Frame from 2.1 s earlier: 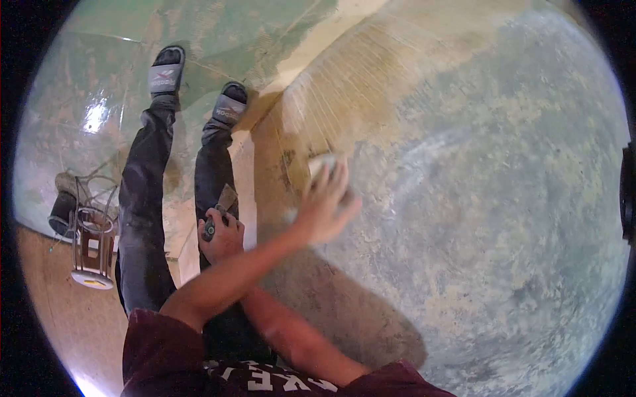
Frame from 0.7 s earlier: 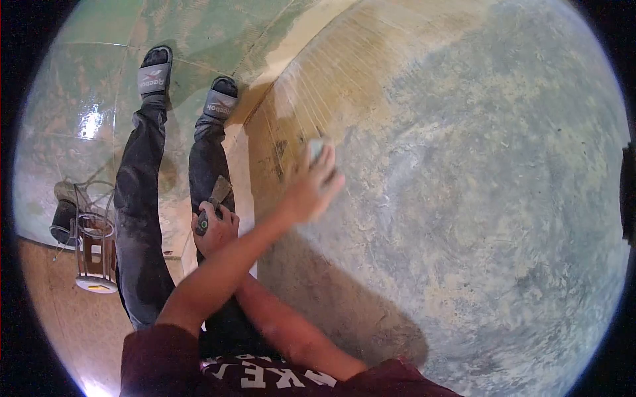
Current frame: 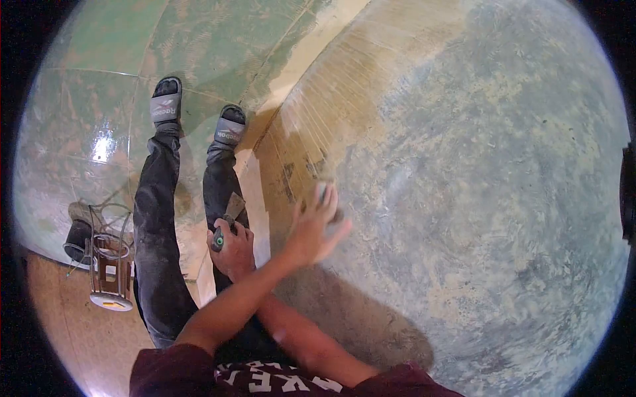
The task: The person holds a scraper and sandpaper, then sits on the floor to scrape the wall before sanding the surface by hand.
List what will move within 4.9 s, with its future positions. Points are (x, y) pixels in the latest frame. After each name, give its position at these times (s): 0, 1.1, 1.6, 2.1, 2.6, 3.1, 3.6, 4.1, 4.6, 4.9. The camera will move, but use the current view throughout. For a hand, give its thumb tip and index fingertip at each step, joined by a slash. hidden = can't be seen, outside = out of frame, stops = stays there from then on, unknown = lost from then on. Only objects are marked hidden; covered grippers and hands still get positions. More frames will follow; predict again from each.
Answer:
small piece of sandpaper: (323, 193) (323, 201) (318, 178) (315, 163) (322, 184) (315, 215) (314, 209) (303, 171) (301, 168) (305, 184)
left hand: (349, 213)/(331, 179) (340, 224)/(327, 192) (337, 205)/(325, 176) (321, 194)/(319, 172) (332, 210)/(327, 183) (333, 231)/(325, 205) (326, 221)/(323, 193) (318, 195)/(319, 174) (321, 198)/(319, 175) (321, 213)/(319, 187)

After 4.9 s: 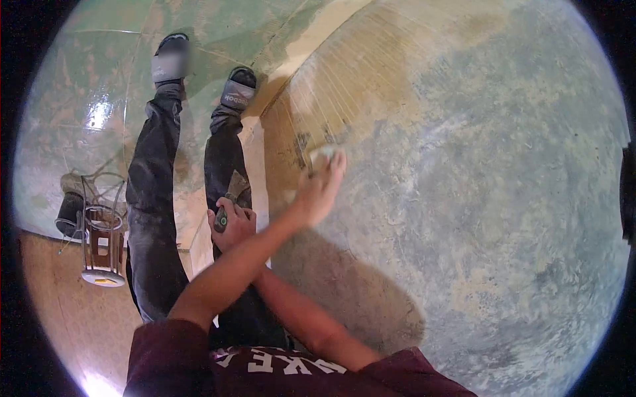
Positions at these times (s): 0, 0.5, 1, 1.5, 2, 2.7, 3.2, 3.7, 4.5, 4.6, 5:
small piece of sandpaper: (326, 157) (325, 150) (328, 177) (334, 192) (334, 155) (325, 170) (324, 140) (335, 163) (334, 141) (334, 184) (342, 169)
left hand: (341, 191)/(340, 161) (346, 183)/(341, 161) (350, 199)/(344, 170) (346, 213)/(344, 183) (338, 188)/(340, 158) (349, 194)/(337, 166) (352, 177)/(337, 143) (351, 194)/(342, 155) (359, 183)/(342, 138) (360, 220)/(344, 172) (367, 208)/(354, 159)
right hand: (212, 212)/(221, 202) (207, 216)/(217, 205) (209, 216)/(220, 203) (214, 214)/(224, 202) (216, 213)/(225, 202) (213, 214)/(222, 202) (211, 215)/(220, 203) (212, 218)/(222, 206) stops

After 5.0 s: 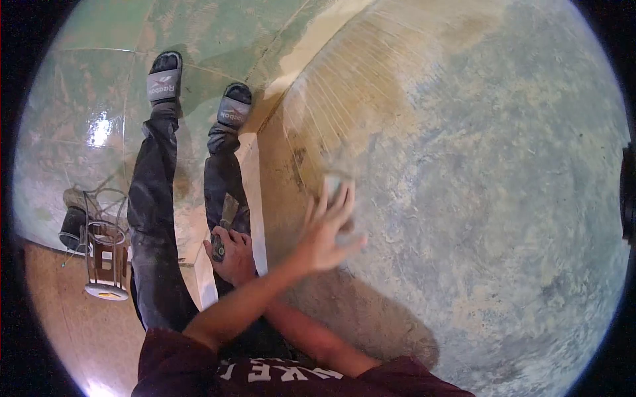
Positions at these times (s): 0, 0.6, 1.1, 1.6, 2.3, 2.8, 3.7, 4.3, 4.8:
small piece of sandpaper: (337, 187) (333, 148) (336, 161) (335, 185) (336, 160) (339, 160) (348, 168) (347, 168) (340, 149)
metal scraper with black and green handle: (224, 226) (226, 221) (228, 217) (226, 215) (227, 215) (226, 212) (231, 213) (229, 211) (224, 212)
left hand: (364, 226)/(349, 176) (366, 195)/(345, 151) (368, 201)/(347, 163) (365, 221)/(345, 180) (365, 202)/(344, 162) (372, 192)/(349, 153) (381, 202)/(354, 156) (377, 205)/(351, 159) (383, 195)/(352, 149)
right hand: (209, 242)/(218, 230) (211, 238)/(220, 226) (211, 235)/(221, 221) (207, 234)/(218, 220) (207, 232)/(218, 217) (206, 230)/(218, 215) (210, 229)/(222, 215) (208, 229)/(220, 213) (203, 230)/(215, 216)

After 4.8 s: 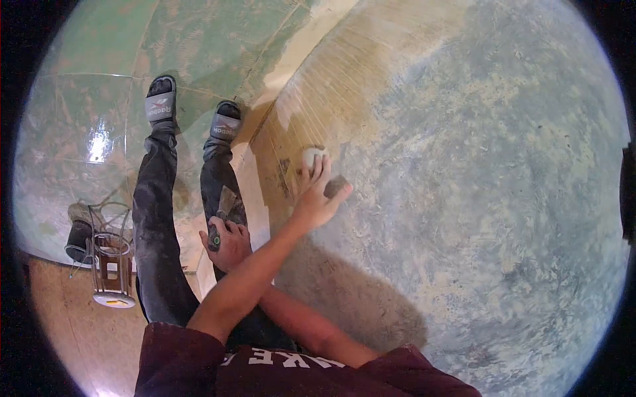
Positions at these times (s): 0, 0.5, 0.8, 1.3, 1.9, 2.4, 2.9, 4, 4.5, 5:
small piece of sandpaper: (314, 159) (319, 195) (303, 159) (295, 223) (284, 229) (296, 234) (291, 176) (302, 192) (301, 193) (306, 209)
metal scraper with black and green handle: (221, 217) (223, 219) (224, 223) (214, 240) (217, 243) (221, 240) (226, 236) (228, 231) stops
left hand: (353, 196)/(325, 158) (352, 229)/(331, 187) (323, 179)/(316, 157) (300, 236)/(300, 225) (286, 240)/(285, 223) (316, 257)/(314, 230) (325, 204)/(309, 173) (329, 233)/(307, 192) (325, 226)/(302, 186) (332, 242)/(314, 201)
right hand: (204, 234)/(213, 221) (206, 235)/(215, 223) (207, 236)/(218, 224) (199, 247)/(207, 239) (204, 250)/(212, 243) (210, 248)/(216, 241) (216, 245)/(223, 236) (217, 241)/(224, 231) stops

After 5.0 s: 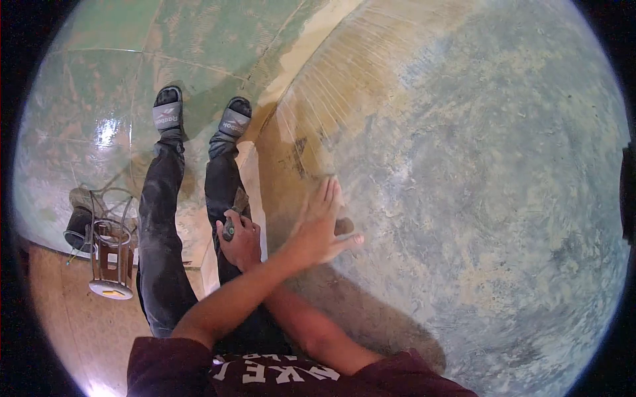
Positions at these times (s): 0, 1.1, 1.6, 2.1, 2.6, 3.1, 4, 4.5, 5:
small piece of sandpaper: (326, 187) (329, 149) (333, 152) (339, 195) (332, 154) (314, 141) (318, 186) (311, 203) (315, 145)
left hand: (355, 226)/(336, 178) (361, 196)/(335, 152) (360, 190)/(331, 152) (366, 236)/(346, 185) (368, 222)/(349, 170) (348, 185)/(320, 142) (343, 234)/(324, 177) (333, 248)/(319, 191) (345, 203)/(323, 152)

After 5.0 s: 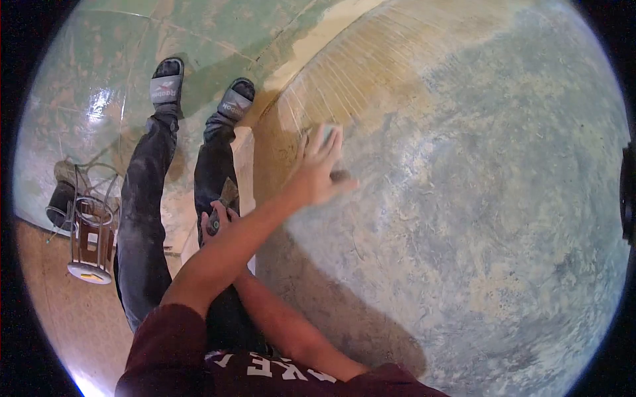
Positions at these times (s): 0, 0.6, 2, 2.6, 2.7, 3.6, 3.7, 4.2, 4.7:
small piece of sandpaper: (329, 137) (306, 208) (319, 141) (318, 185) (321, 140) (329, 148) (328, 192) (347, 186) (349, 256)
left hand: (354, 201)/(336, 145) (331, 252)/(319, 195) (348, 200)/(325, 148) (348, 235)/(331, 173) (350, 201)/(333, 147) (363, 199)/(337, 146) (360, 244)/(340, 185) (366, 215)/(365, 175) (329, 276)/(354, 255)

